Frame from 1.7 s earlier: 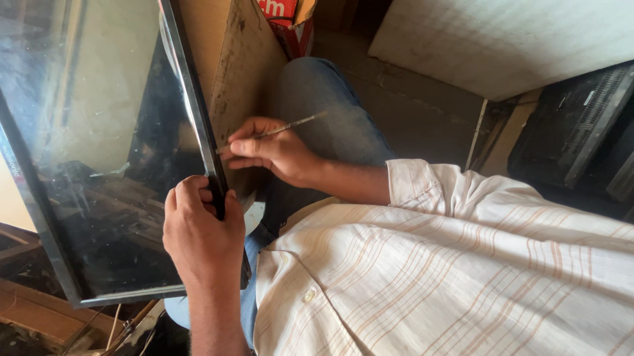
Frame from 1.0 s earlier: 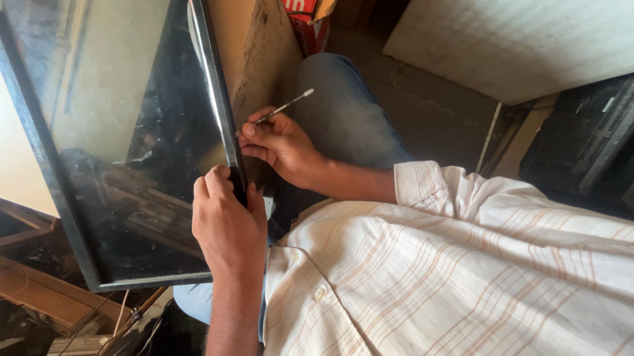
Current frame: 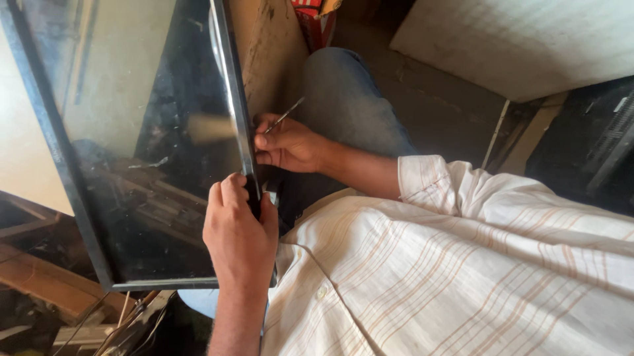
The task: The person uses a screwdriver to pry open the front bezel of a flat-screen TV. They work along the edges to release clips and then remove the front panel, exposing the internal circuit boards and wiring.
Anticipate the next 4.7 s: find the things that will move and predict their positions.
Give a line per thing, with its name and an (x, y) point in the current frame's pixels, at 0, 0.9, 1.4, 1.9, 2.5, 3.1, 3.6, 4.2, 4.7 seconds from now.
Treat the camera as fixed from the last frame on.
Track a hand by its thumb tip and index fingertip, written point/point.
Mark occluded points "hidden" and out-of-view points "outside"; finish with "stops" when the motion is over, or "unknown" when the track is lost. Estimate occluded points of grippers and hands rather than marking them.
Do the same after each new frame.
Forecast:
black flat-screen TV: (141, 133) (139, 141) (141, 140) (143, 136) (142, 141) stops
thin metal pry tool: (281, 118) (288, 111) (309, 112) (318, 121) (293, 116) (302, 89) (309, 90) (323, 100) (284, 88)
left hand: (263, 196)/(241, 177) (262, 198)/(241, 186) (264, 198)/(243, 185) (264, 202)/(233, 153) (260, 196)/(239, 145) (249, 219)/(227, 164) (257, 171)/(226, 134) (244, 152)/(234, 135) (245, 155)/(232, 136)
right hand: (260, 138)/(262, 132) (268, 128)/(267, 126) (270, 129)/(275, 124) (271, 127)/(274, 127) (267, 123)/(262, 124) (270, 96)/(268, 96) (272, 102)/(274, 99) (267, 103)/(271, 105) (266, 95)/(263, 105)

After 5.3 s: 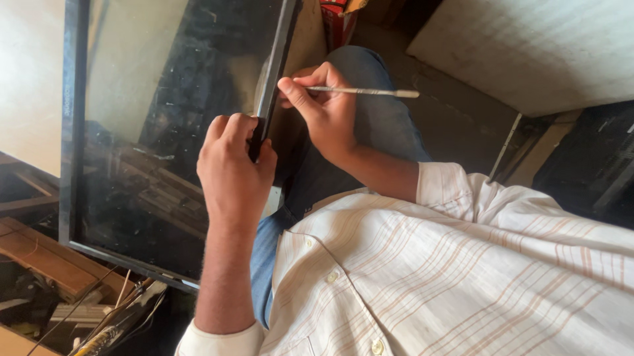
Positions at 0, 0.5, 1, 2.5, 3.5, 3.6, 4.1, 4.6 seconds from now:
black flat-screen TV: (168, 124) (165, 118) (168, 121) (168, 110) (162, 118) stops
thin metal pry tool: (349, 91) (317, 80) (348, 76) (335, 85) (336, 86) (331, 79) (338, 104) (293, 77)
left hand: (264, 143)/(254, 124) (266, 146)/(254, 129) (263, 145)/(249, 127) (256, 145)/(250, 95) (256, 145)/(246, 102) (257, 145)/(249, 102) (258, 147)/(252, 100) (256, 148)/(253, 106)
right hand: (288, 85)/(299, 87) (293, 80)/(286, 86) (303, 77)/(303, 79) (303, 79)/(305, 80) (294, 84)/(294, 85) (296, 80)/(294, 82) (290, 89)/(296, 91) (285, 81)/(283, 89)

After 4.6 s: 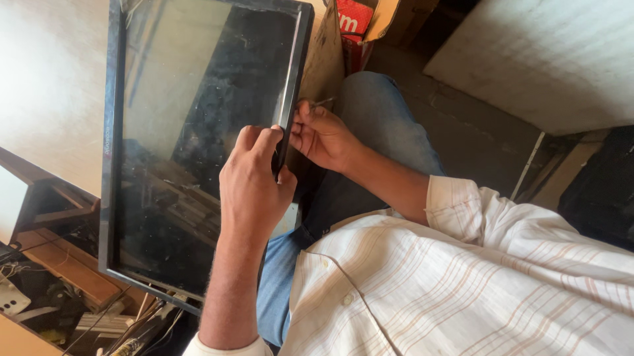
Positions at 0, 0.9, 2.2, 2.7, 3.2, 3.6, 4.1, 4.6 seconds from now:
black flat-screen TV: (198, 150) (207, 161) (206, 172) (198, 166) (201, 166) (199, 167) (203, 167) (206, 165)
thin metal pry tool: (315, 105) (349, 100) (386, 81) (364, 104) (365, 107) (367, 124) (339, 106) (336, 101)
left hand: (280, 174)/(278, 135) (285, 174)/(285, 140) (279, 168)/(283, 154) (286, 167)/(281, 148) (284, 162)/(283, 117) (287, 155)/(287, 115) (287, 169)/(290, 125) (290, 167)/(293, 120)
right hand: (308, 109)/(305, 116) (318, 107)/(318, 110) (347, 83)/(338, 78) (329, 109)/(329, 104) (331, 106)/(329, 101) (322, 109)/(324, 104) (314, 104)/(310, 103) (310, 99)/(307, 96)

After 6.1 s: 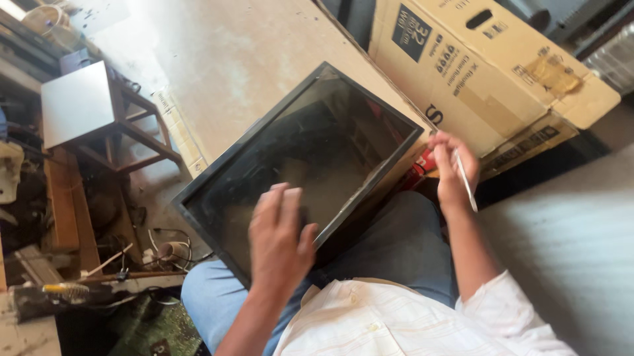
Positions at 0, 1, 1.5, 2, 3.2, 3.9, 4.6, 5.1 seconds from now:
black flat-screen TV: (297, 173) (293, 172) (287, 164) (291, 166) (309, 166) (307, 159) (320, 173) (298, 171)
thin metal pry tool: (465, 180) (432, 149) (435, 172) (436, 174) (427, 196) (418, 200) (432, 192) (426, 189)
left hand: (310, 230)/(292, 193) (212, 233)/(200, 211) (201, 230)/(190, 210) (300, 232)/(306, 214) (340, 221)/(343, 205) (350, 209)/(344, 201) (328, 101)/(310, 71) (292, 93)/(278, 101)
right hand: (439, 143)/(437, 132) (408, 142)/(420, 142) (415, 144)/(421, 146) (413, 147)/(419, 144) (403, 187)/(404, 185) (393, 189)/(394, 188) (399, 181)/(402, 181) (396, 177)/(399, 177)

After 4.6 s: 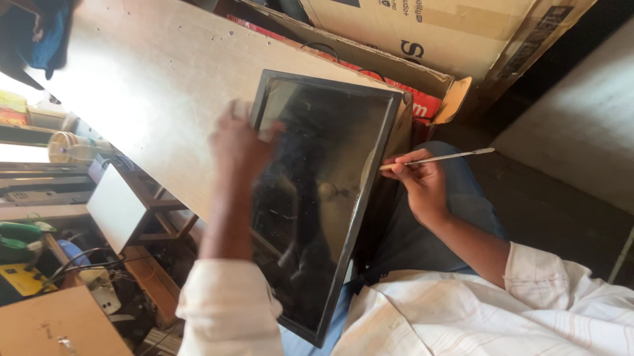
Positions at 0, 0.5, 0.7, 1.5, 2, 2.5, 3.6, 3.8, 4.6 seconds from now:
black flat-screen TV: (312, 198) (297, 197) (288, 198) (278, 192) (281, 192) (286, 191) (284, 196) (286, 196) (309, 180)
thin metal pry tool: (438, 158) (431, 155) (431, 156) (420, 163) (419, 162) (428, 178) (413, 150) (421, 150) (455, 115)
left hand: (280, 124)/(248, 103) (248, 129)/(242, 141) (243, 140)/(234, 145) (235, 149)/(225, 141) (239, 151)/(230, 145) (246, 152)/(238, 146) (248, 154)/(233, 146) (245, 153)/(234, 151) (292, 125)/(277, 91)
right hand: (396, 163)/(400, 161) (392, 160)/(395, 157) (394, 158)/(398, 157) (379, 163)/(384, 160) (379, 159)/(386, 160) (385, 164)/(393, 166) (389, 165)/(387, 166) (393, 168)/(396, 160) (420, 122)/(421, 115)

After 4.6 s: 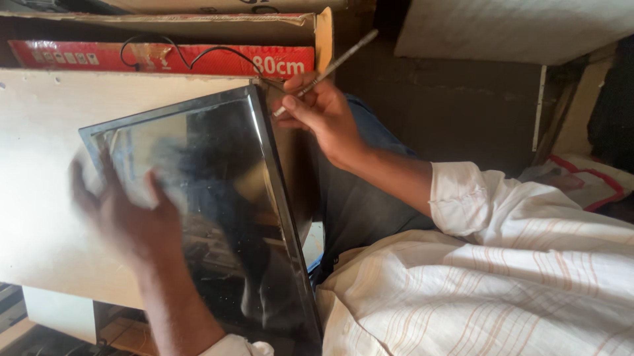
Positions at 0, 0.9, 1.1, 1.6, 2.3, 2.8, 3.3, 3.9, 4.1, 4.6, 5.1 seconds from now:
black flat-screen TV: (210, 222) (214, 221) (214, 221) (202, 213) (197, 220) (192, 221) (186, 216) (180, 211) stops
thin metal pry tool: (326, 73) (332, 103) (325, 125) (336, 127) (340, 147) (301, 127) (324, 156) (321, 140) (335, 155) (318, 132) (315, 141)
left hand: (150, 176)/(100, 150) (224, 107)/(222, 95) (223, 102)/(221, 92) (274, 103)/(230, 78) (250, 101)/(232, 84) (249, 93)/(232, 80) (242, 92)/(211, 67) (241, 93)/(217, 77) (242, 91)/(218, 77) (240, 92)/(218, 75) (231, 84)/(205, 70)
right hand: (292, 101)/(291, 90) (295, 118)/(291, 118) (296, 138)/(291, 141) (295, 145)/(293, 143) (292, 160)/(294, 160) (277, 150)/(276, 152) (283, 170)/(281, 169) (283, 169)/(288, 163) (279, 172)/(290, 168) (275, 149)/(277, 146) (272, 160)/(275, 156)

